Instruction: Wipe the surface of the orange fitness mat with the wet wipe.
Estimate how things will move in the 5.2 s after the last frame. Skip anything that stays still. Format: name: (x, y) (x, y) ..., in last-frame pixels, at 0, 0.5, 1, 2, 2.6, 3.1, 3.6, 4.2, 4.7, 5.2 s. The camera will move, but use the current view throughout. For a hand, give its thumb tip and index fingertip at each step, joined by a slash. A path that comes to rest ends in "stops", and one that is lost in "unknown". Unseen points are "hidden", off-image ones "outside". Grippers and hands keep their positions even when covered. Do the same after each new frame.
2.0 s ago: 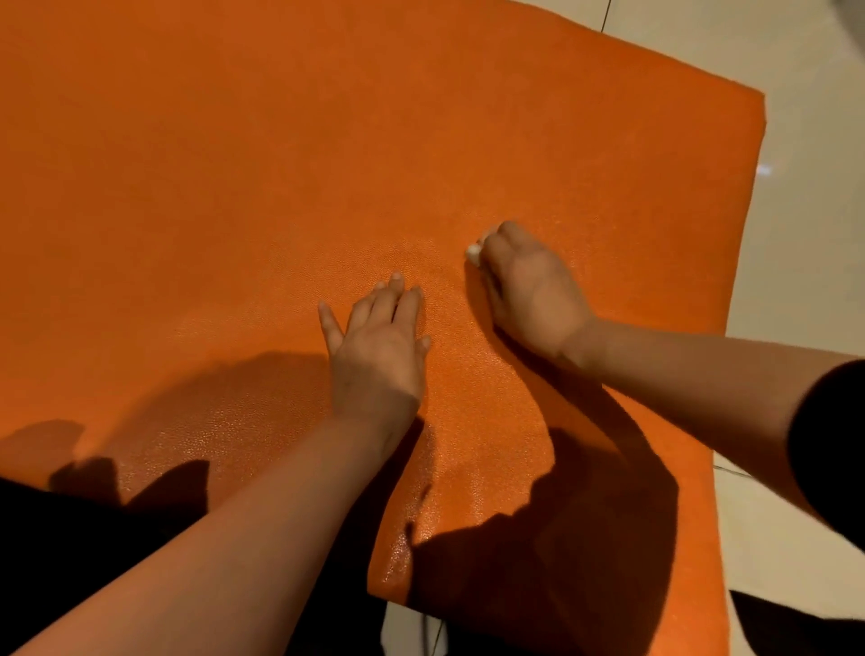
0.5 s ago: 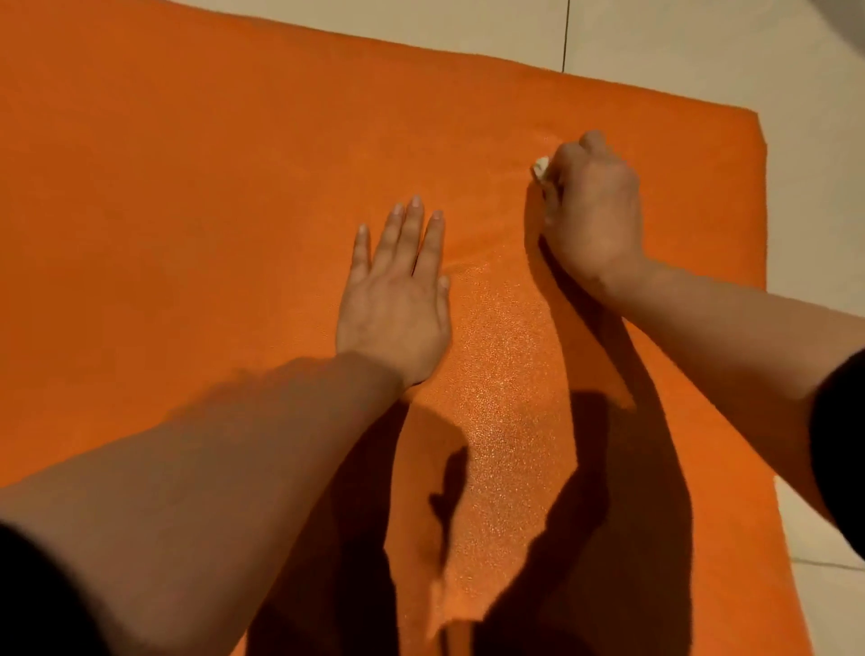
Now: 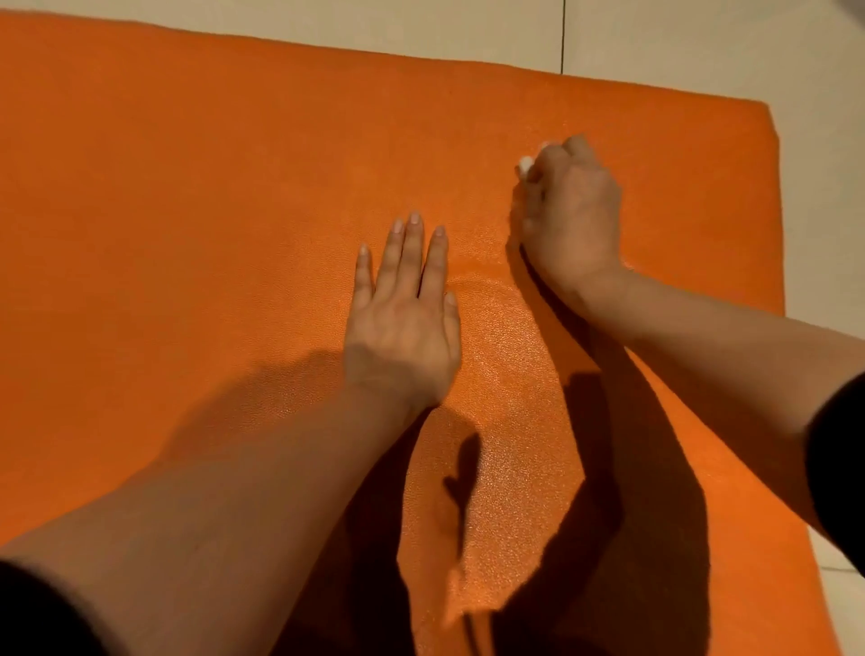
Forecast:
white wet wipe: (528, 166) (473, 164) (540, 93) (454, 56) (403, 67) (425, 101) (492, 125) (461, 156) (417, 194) (383, 235)
left hand: (449, 287)/(430, 221) (440, 228)/(422, 195) (408, 188)/(390, 122) (403, 176)/(365, 104) (402, 180)/(367, 107) (393, 175)/(371, 117) (394, 186)/(373, 110) (383, 228)/(375, 163) (378, 278)/(367, 211) (373, 329)/(362, 257)
right hand: (530, 175)/(530, 179) (483, 175)/(491, 186) (553, 90)/(555, 106) (469, 50)/(467, 62) (412, 79)/(409, 91) (446, 108)/(439, 112) (508, 142)/(505, 131) (467, 167)/(467, 172) (425, 198)/(426, 198) (394, 243)/(399, 246)

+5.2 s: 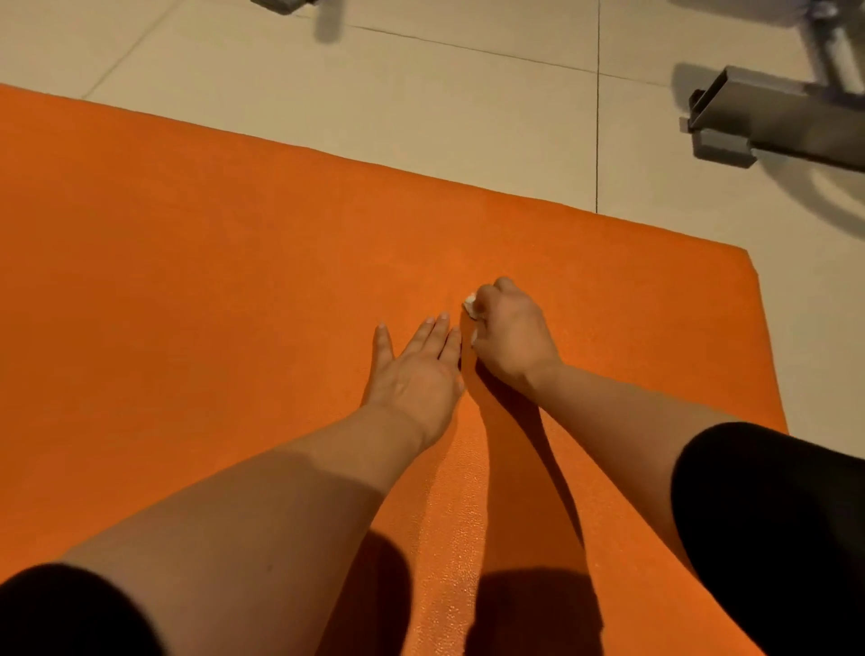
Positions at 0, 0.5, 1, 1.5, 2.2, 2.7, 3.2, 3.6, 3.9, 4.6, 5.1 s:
white wet wipe: (472, 304) (483, 321) (486, 331) (481, 362) (448, 421) (451, 494) (532, 593) outside outside outside outside
left hand: (458, 373)/(454, 318) (457, 389)/(451, 333) (457, 403)/(456, 334) (408, 493)/(444, 397) (390, 545)/(430, 443) (364, 579)/(410, 502) (346, 632)/(393, 548) outside/(372, 614) outside outside outside/(278, 598)
right hand: (480, 311)/(482, 314) (494, 334)/(495, 325) (498, 339)/(498, 335) (502, 377)/(493, 371) (453, 432)/(453, 435) (462, 512)/(458, 501) (540, 607)/(542, 608) outside outside outside outside

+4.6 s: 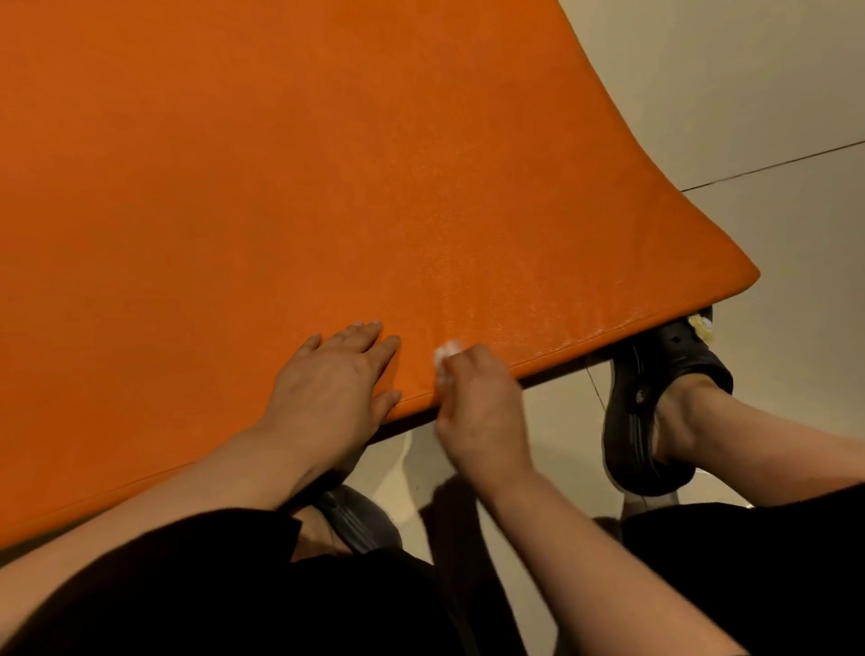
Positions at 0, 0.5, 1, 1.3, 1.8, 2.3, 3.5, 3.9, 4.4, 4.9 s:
white wet wipe: (446, 354) (355, 375) (410, 345) (358, 335) (360, 308) (395, 266) (347, 216) (345, 171) (370, 106) (332, 76)
left hand: (405, 380)/(401, 312) (342, 364)/(339, 305) (332, 371)/(318, 307) (327, 333)/(312, 286) (335, 316)/(313, 270) (339, 309)/(317, 265) (335, 265)/(300, 224) (333, 235)/(294, 189) (317, 194)/(282, 149) (302, 153)/(278, 109)
right hand: (448, 390)/(443, 365) (369, 407)/(360, 396) (417, 361)/(410, 338) (362, 351)/(361, 343) (367, 314)/(371, 323) (400, 267)/(403, 269) (358, 223)/(357, 228) (352, 179)/(356, 187) (372, 100)/(378, 118) (330, 78)/(335, 98)

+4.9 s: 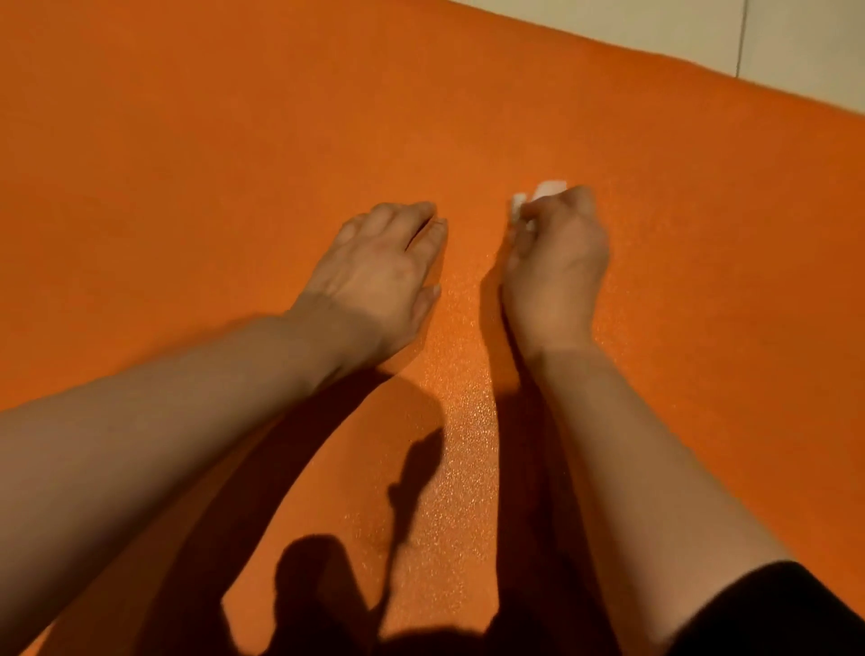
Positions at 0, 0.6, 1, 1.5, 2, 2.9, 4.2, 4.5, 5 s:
white wet wipe: (535, 199) (484, 142) (503, 94) (571, 43) (495, 5) (444, 16) (390, 125) (478, 150) (428, 219)
left hand: (436, 284)/(440, 211) (441, 217)/(438, 136) (425, 157)/(420, 77) (423, 169)/(411, 81) (408, 174)/(408, 86) (373, 180)/(348, 78) (308, 260)/(293, 181) (304, 302)/(294, 227) (286, 386)/(279, 302)
right hand: (530, 204)/(523, 223) (491, 145)/(491, 159) (515, 80)/(520, 101) (583, 36)/(575, 67) (509, 5)/(490, 29) (458, 30)/(437, 56) (394, 140)/(391, 146) (483, 165)/(479, 169) (435, 232)/(430, 231)

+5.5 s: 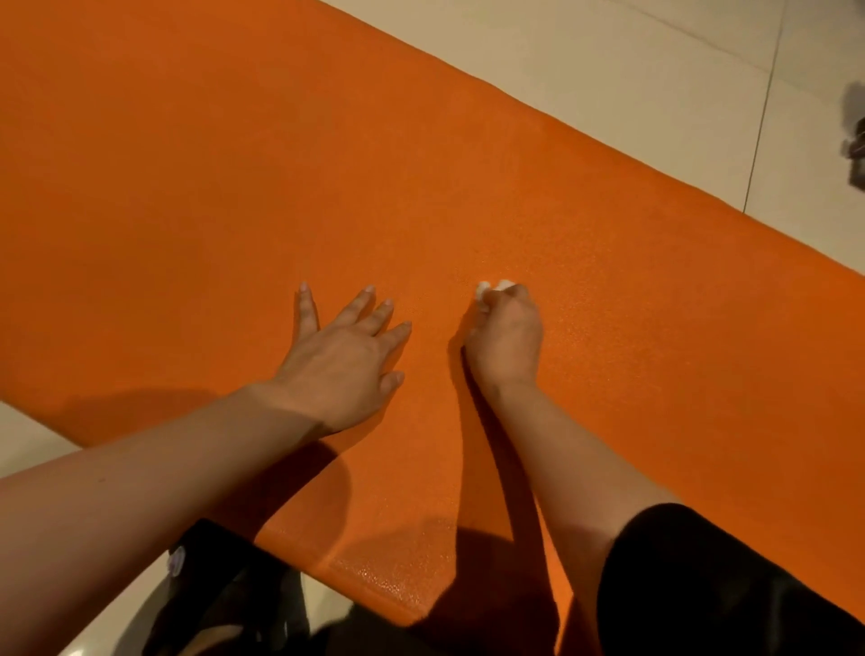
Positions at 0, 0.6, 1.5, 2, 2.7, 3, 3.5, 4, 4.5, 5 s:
white wet wipe: (489, 288) (453, 358) (444, 460) (434, 512) (360, 559) (336, 526) (336, 450) outside outside outside
orange fitness mat: (365, 257) (365, 257) (365, 257) (365, 257) (365, 257) (376, 249) (369, 139) (446, 272) (552, 362) (564, 378)
left hand: (406, 367)/(413, 312) (382, 425)/(393, 363) (308, 510)/(334, 424) (286, 541)/(319, 449) (269, 554)/(320, 454) (273, 514)/(329, 443) (212, 353)/(283, 302) outside outside outside/(684, 637)
right hand: (492, 303)/(484, 304) (460, 377)/(455, 359) (448, 486)/(446, 455) (418, 545)/(431, 504) (355, 604)/(364, 564) (323, 589)/(359, 530) (377, 487)/(368, 371) outside outside outside

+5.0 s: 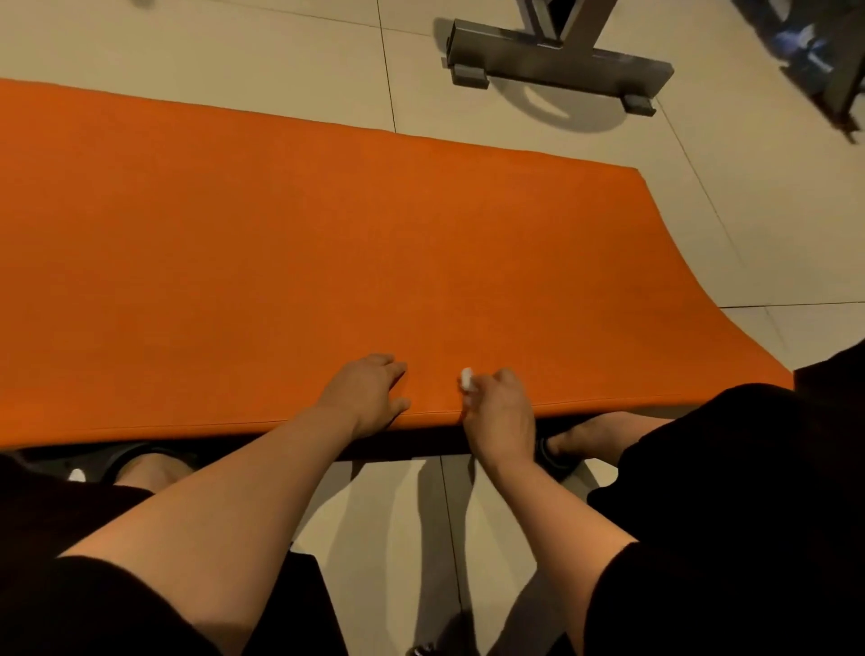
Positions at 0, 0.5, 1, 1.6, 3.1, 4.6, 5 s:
white wet wipe: (468, 380) (452, 388) (429, 393) (406, 377) (422, 308) (427, 222) (424, 206)
left hand: (410, 399)/(405, 354) (405, 408)/(404, 361) (403, 408)/(403, 362) (394, 384)/(390, 346) (393, 335)/(380, 300) (389, 263)/(377, 233) (385, 243)/(373, 212)
right hand: (478, 386)/(476, 380) (456, 390)/(459, 396) (437, 394)/(438, 397) (411, 374)/(417, 377) (428, 309)/(429, 311) (438, 224)/(436, 223) (432, 209)/(430, 209)

